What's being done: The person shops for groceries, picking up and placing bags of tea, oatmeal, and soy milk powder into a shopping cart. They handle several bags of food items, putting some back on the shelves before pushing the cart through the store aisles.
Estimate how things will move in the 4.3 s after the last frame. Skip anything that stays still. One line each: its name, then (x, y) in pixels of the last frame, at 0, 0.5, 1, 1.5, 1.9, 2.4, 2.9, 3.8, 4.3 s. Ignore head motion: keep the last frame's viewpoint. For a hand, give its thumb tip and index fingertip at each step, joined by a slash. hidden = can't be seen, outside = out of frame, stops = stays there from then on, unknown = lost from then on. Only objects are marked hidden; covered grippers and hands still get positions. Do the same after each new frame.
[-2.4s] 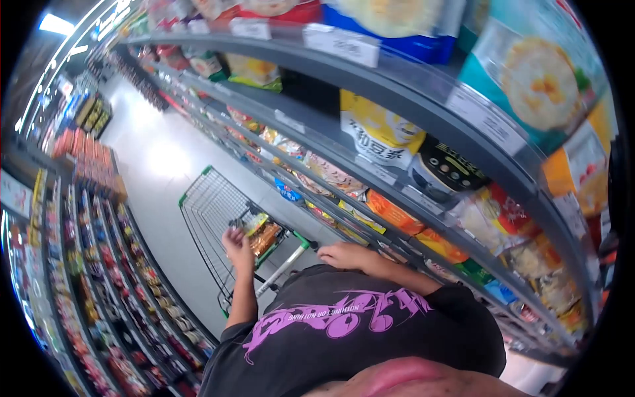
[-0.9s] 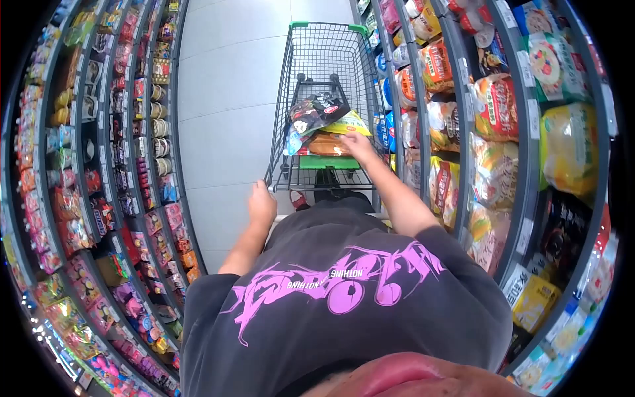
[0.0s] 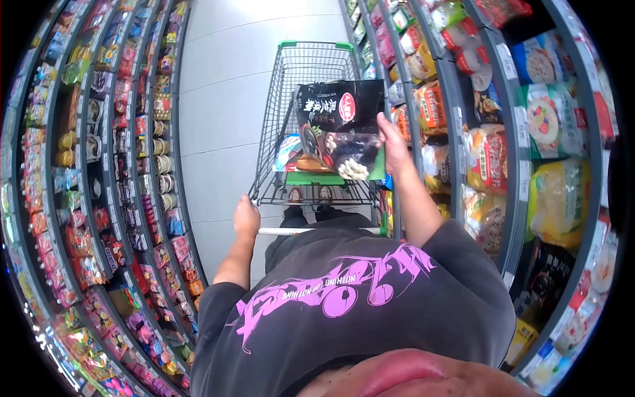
wire shopping cart with green trim: (313, 129) (318, 122) (330, 103) (330, 103) (330, 103) (330, 103) (330, 103) (339, 116) (320, 105)
black sesame paste bag: (339, 129) (402, 203) (382, 257) (429, 274) (527, 272) (527, 267) (521, 280) (540, 283) (540, 283)
left hand: (251, 205)/(248, 202) (252, 190)/(245, 175) (340, 269)/(376, 233) (467, 292)/(472, 281) (526, 281)/(539, 270) (560, 256)/(554, 238) (550, 267)/(557, 253) (273, 186)/(244, 174) (257, 174)/(249, 171)
right hand: (381, 114)/(383, 134) (445, 200)/(438, 222) (425, 303)/(413, 321) (480, 383)/(481, 369) (510, 348)/(521, 348) (538, 318)/(539, 320) (509, 317)/(517, 327) (379, 209)/(393, 186) (379, 194)/(387, 173)

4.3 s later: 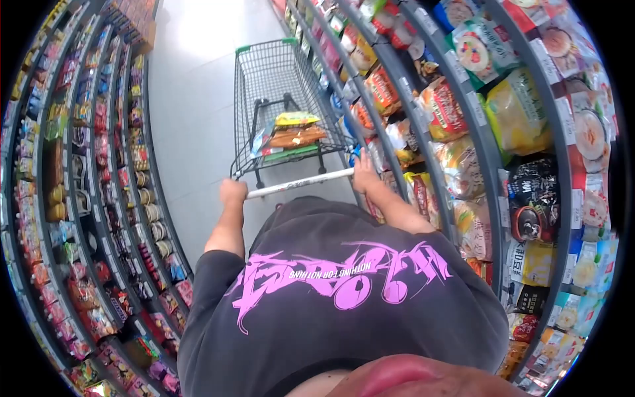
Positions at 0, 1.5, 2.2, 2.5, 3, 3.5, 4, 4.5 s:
wire shopping cart with green trim: (283, 111) (259, 63) (250, 49) (242, 61) (251, 53) (256, 47) (255, 49) (260, 57)
light blue nut oatmeal bag: (260, 142) (248, 96) (266, 17) outside outside outside outside (447, 4)
left hand: (241, 186)/(234, 186) (221, 125)/(217, 130) (212, 105)/(207, 110) (207, 103)/(203, 107) (207, 104)/(203, 104) (207, 86)/(203, 94) (209, 84)/(203, 92) (209, 92)/(202, 97)
right hand: (357, 176)/(358, 155) (240, 97)/(246, 103) (281, 7)/(274, 9) outside outside outside outside (347, 21)/(356, 10)

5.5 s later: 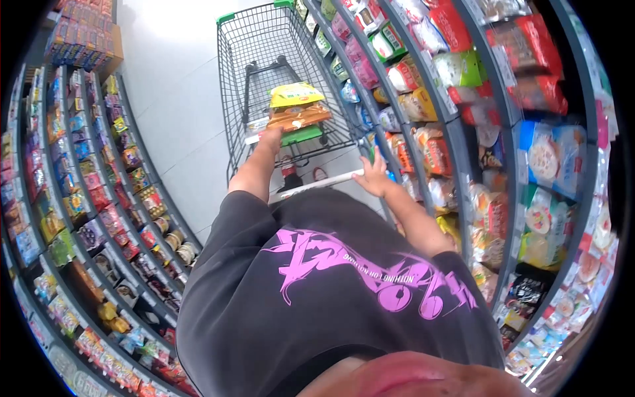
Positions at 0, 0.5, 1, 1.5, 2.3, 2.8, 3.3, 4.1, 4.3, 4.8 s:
brown and gold oatmeal bag: (299, 116) (299, 113) (316, 132) (434, 159) (478, 184) (490, 186) (477, 166) (477, 146) (482, 154) (482, 154)
left hand: (280, 126)/(275, 128) (286, 122)/(286, 120) (339, 144)/(342, 134) (355, 204)/(362, 194) (489, 159)/(500, 173) (492, 155)/(495, 172) (476, 139)/(477, 154) (351, 136)/(352, 135) (301, 143)/(306, 143) (243, 188)/(228, 187)
right hand: (352, 176)/(362, 156) (350, 175)/(359, 156) (376, 164)/(349, 154) (443, 190)/(451, 171) (486, 233)/(498, 206) (492, 215)/(502, 206) (492, 201)/(502, 191) (500, 162)/(502, 160) (478, 168)/(479, 161) (360, 148)/(367, 143)

